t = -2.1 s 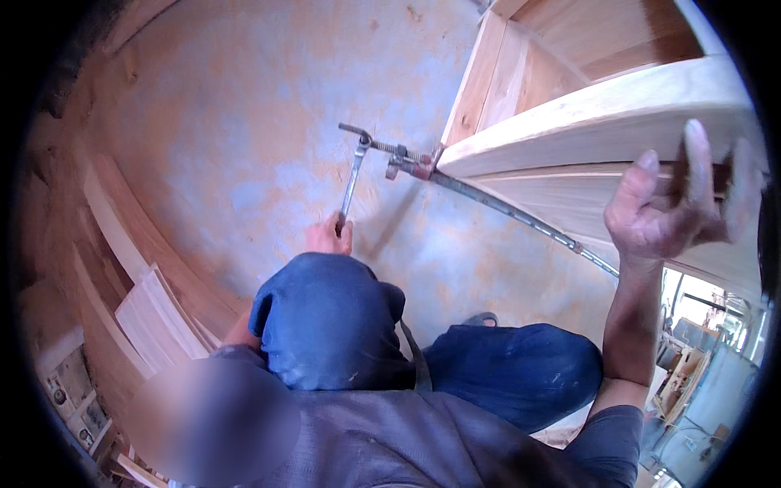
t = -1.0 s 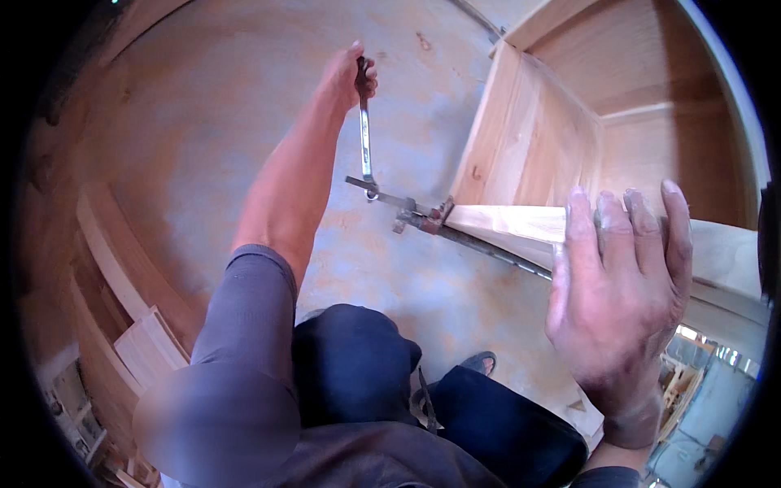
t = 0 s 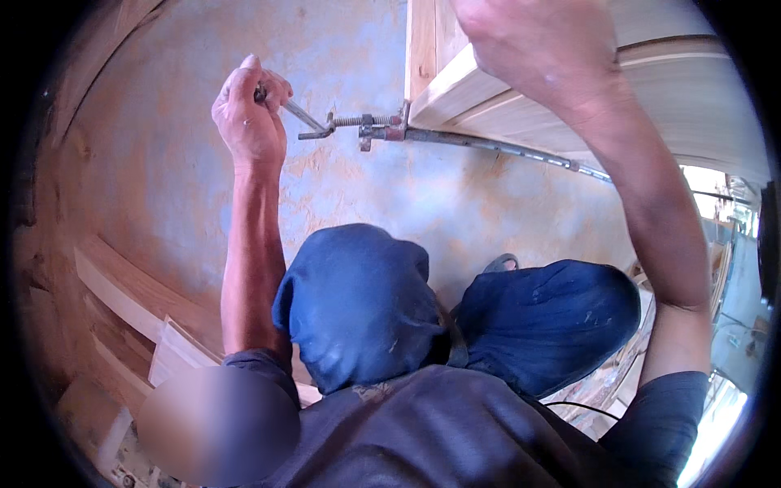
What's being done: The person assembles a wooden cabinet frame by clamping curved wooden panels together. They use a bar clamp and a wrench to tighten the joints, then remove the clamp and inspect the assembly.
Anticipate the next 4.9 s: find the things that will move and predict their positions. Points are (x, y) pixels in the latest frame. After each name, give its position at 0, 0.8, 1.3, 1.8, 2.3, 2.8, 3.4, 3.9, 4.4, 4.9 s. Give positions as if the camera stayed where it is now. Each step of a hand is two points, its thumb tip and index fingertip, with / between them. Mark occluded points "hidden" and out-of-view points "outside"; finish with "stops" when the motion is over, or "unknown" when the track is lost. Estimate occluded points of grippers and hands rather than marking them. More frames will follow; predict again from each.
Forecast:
metal wrench: (295, 111) (298, 124) (300, 139) (303, 141) (300, 125) (291, 130) (320, 134) (345, 138) stops
left hand: (249, 65)/(266, 85) (299, 69)/(287, 68) (276, 130)/(274, 105) (283, 148)/(282, 119) (269, 118)/(276, 98) (271, 134)/(273, 118) (378, 174)/(349, 133) outside unknown
right hand: outside/(530, 25) (578, 174)/(570, 162) (515, 232)/(508, 223) (528, 223)/(520, 217) (547, 238)/(542, 233) (581, 233)/(569, 224) (586, 302)/(576, 294) (498, 481)/(478, 459) (394, 482)/(440, 419) unknown

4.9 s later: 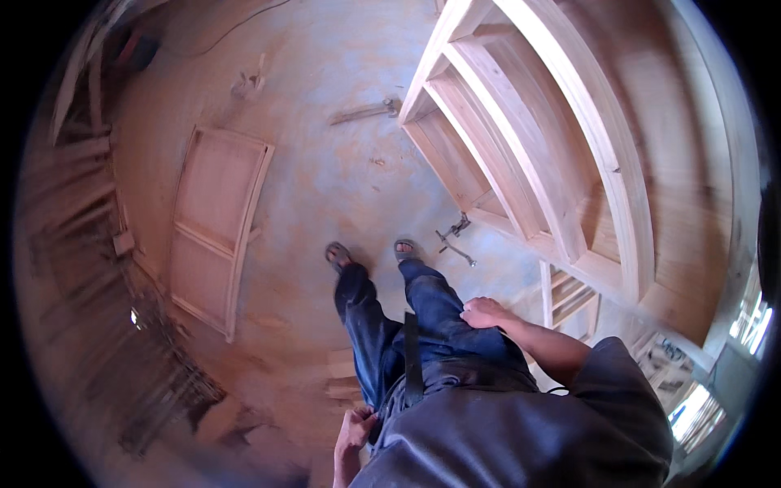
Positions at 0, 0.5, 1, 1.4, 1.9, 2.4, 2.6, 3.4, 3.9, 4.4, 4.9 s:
wooden-handled hammer: (366, 113) (366, 113) (366, 113) (366, 113) (366, 113) (371, 119) (363, 117) (384, 100) (372, 107) (391, 101) (378, 69)
left hand: (379, 414)/(380, 421) (244, 358)/(239, 363) (218, 297)/(221, 296) (239, 212)/(247, 192) (242, 192)/(248, 177) (257, 173)/(258, 160) (258, 137)/(259, 127) (262, 60)/(270, 57) (263, 60)/(270, 56) (264, 62)/(271, 58) (279, 54)/(284, 53)
right hand: (463, 315)/(469, 316) (367, 363)/(371, 366) (317, 362)/(320, 365) (337, 230)/(335, 235) (337, 138)/(343, 143) (358, 136)/(358, 141) (361, 132)/(357, 134) (383, 113)/(380, 113) (374, 119)/(372, 120) (389, 114)/(386, 115) (362, 90)/(361, 95)

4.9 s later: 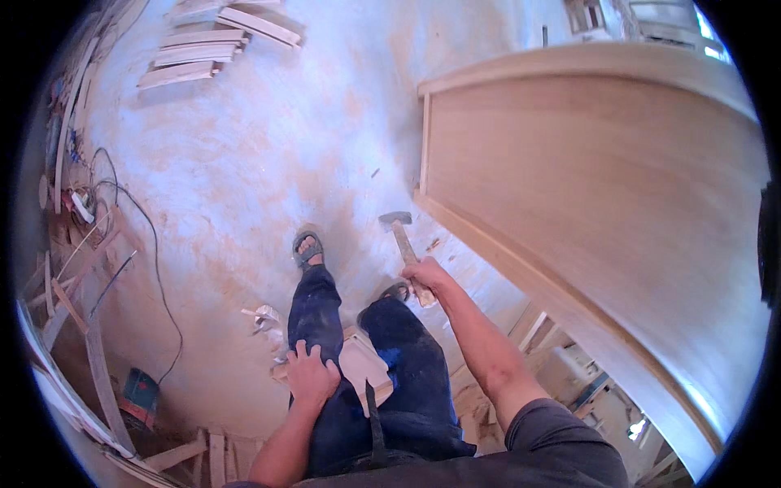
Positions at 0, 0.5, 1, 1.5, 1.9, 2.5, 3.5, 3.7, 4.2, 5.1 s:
wooden-handled hammer: (406, 250) (423, 43) (440, 57) (382, 148) (429, 368) (510, 395) (549, 253) (545, 227) (538, 224) (511, 253)
left hand: (328, 364)/(315, 348) (317, 330)/(302, 321) (343, 322)/(327, 315) (312, 340)/(300, 326) (274, 386)/(261, 363) (702, 424)/(714, 426) (616, 294)/(639, 284) (594, 272)/(621, 258) (594, 241)/(625, 225) (597, 245)/(625, 232)
right hand: (404, 268)/(407, 271) (435, 58)/(438, 59) (447, 70)/(449, 72) (384, 180)/(385, 165) (406, 372)/(409, 368) (493, 376)/(491, 378) (542, 244)/(535, 241) (540, 220)/(535, 219) (532, 221)/(524, 222) (494, 237)/(494, 239)

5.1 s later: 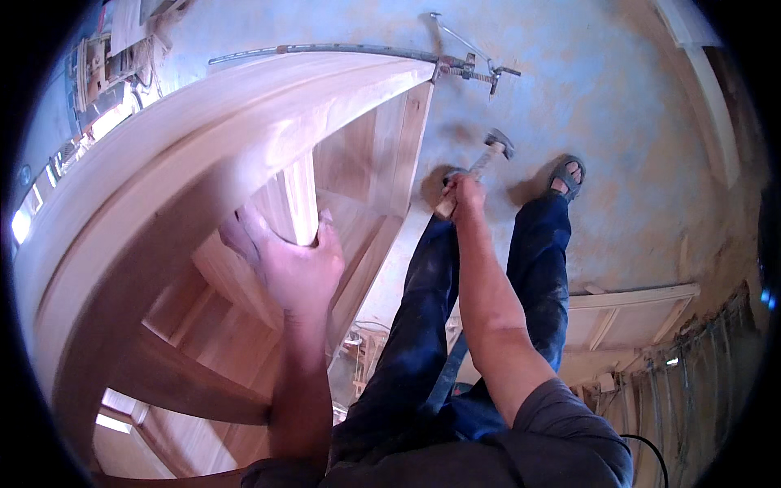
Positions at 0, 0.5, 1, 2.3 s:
wooden-handled hammer: (477, 168) (423, 186) (504, 242) hidden
left hand: (316, 219)/(232, 187) (311, 209)/(230, 181) (318, 221)/(231, 191) (463, 364)/(413, 306)
right hand: (448, 177)/(449, 180) (398, 197)/(399, 201) (494, 259)/(500, 267) unknown

